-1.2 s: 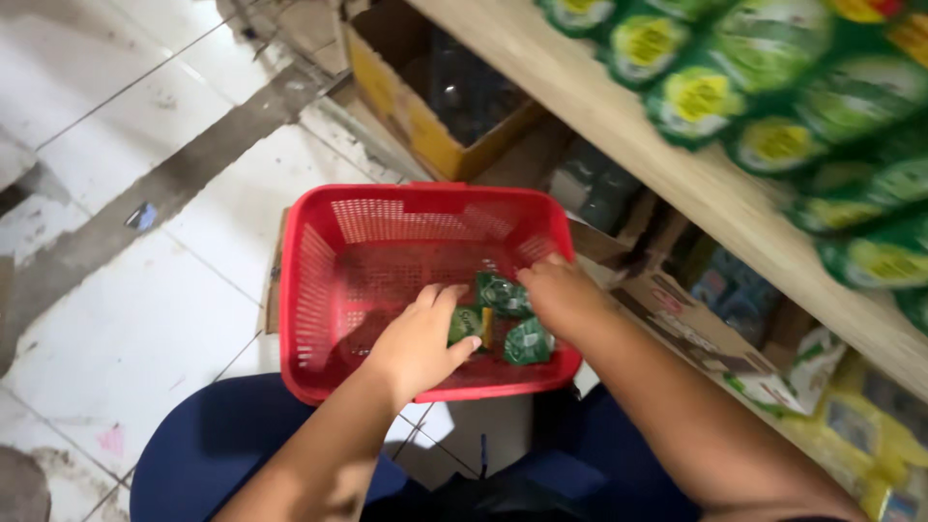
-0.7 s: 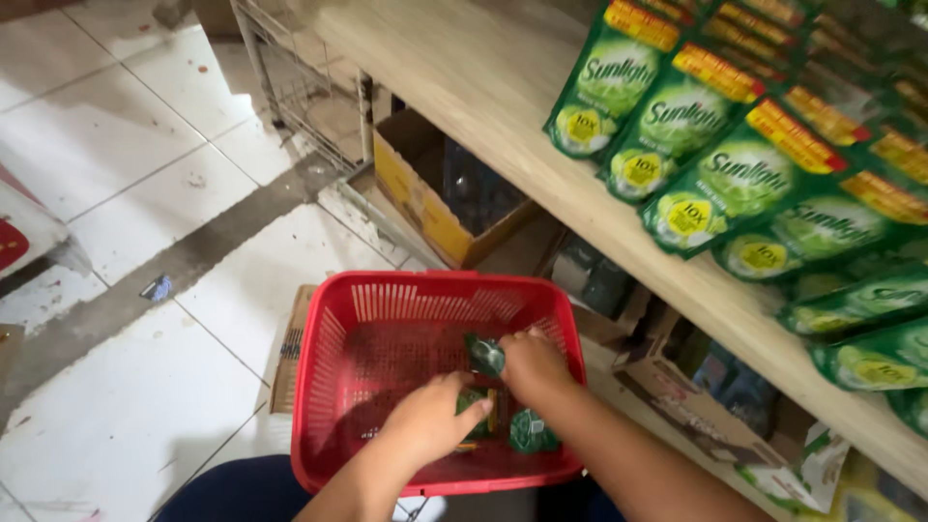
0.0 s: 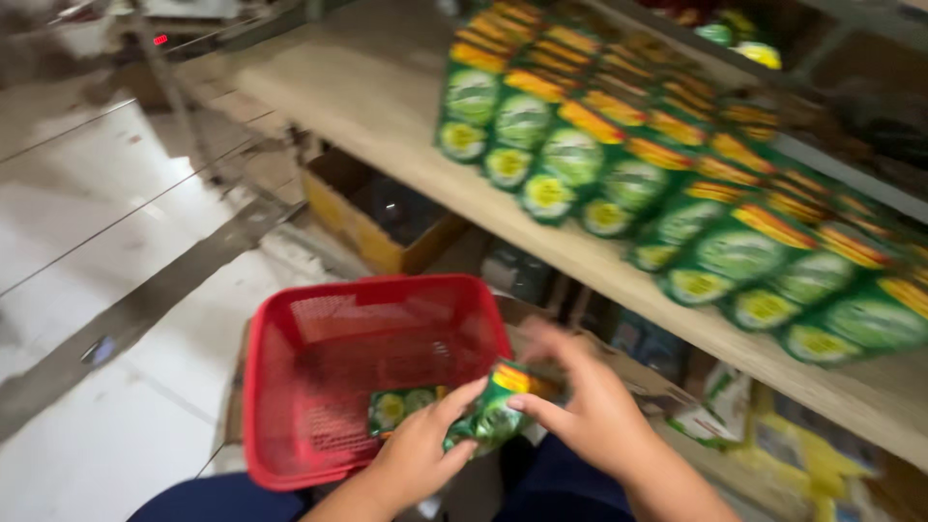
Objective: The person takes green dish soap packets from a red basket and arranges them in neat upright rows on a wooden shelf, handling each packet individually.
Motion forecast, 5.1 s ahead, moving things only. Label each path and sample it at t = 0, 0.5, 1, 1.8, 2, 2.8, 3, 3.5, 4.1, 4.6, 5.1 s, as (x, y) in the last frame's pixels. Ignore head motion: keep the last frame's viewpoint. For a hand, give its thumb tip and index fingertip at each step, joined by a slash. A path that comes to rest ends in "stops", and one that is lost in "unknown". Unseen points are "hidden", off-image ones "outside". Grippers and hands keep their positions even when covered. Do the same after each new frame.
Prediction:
green Sunlight dish soap packet: (494, 407) (536, 395) (613, 256) (618, 204) stops
green Sunlight dish soap packet: hidden hidden hidden hidden hidden (470, 404) (454, 367) (510, 443) (614, 451) outside (904, 338)
left hand: (469, 443)/(473, 382) (504, 421)/(501, 382) (570, 337)/(568, 283) (589, 308)/(596, 252) (580, 313)/(583, 252) (405, 391)/(392, 347) (424, 397)/(418, 374) (507, 430)/(510, 395) (570, 465)/(587, 433) (560, 426)/(568, 404) (549, 432)/(563, 412)
right hand: (520, 403)/(531, 350) (584, 368)/(587, 354) (650, 234)/(638, 217) (641, 185)/(651, 148) (648, 194)/(665, 154) (485, 402)/(478, 392) (480, 372)/(475, 366) (546, 436)/(549, 397) (674, 468)/(660, 447) outside outside/(908, 335)

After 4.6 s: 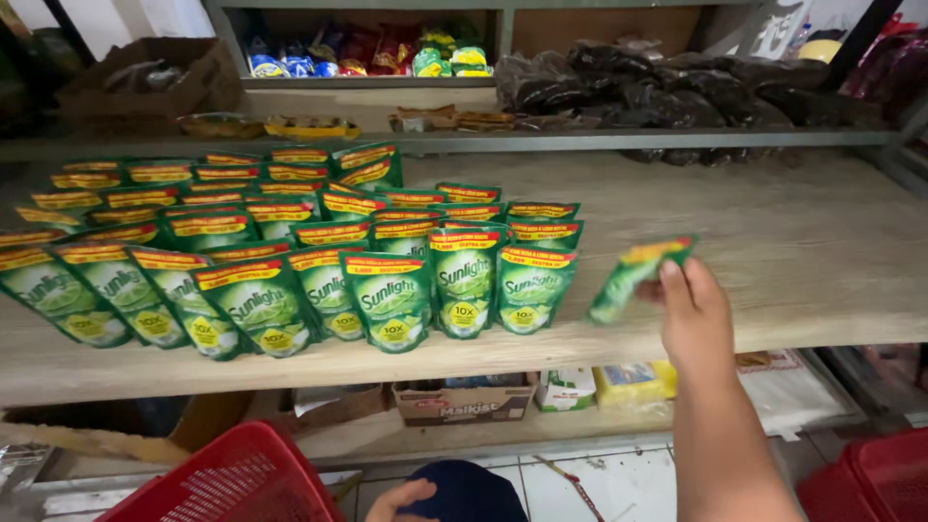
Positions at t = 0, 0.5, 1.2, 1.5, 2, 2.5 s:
green Sunlight dish soap packet: (635, 278) (601, 250) hidden hidden hidden (601, 254)
green Sunlight dish soap packet: outside outside outside outside outside (568, 402)
left hand: (421, 501)/(428, 466) (419, 512)/(431, 476) outside outside outside (502, 435)/(505, 406)
right hand: (667, 270)/(649, 269) (621, 238)/(610, 240) outside outside outside (598, 397)/(591, 382)

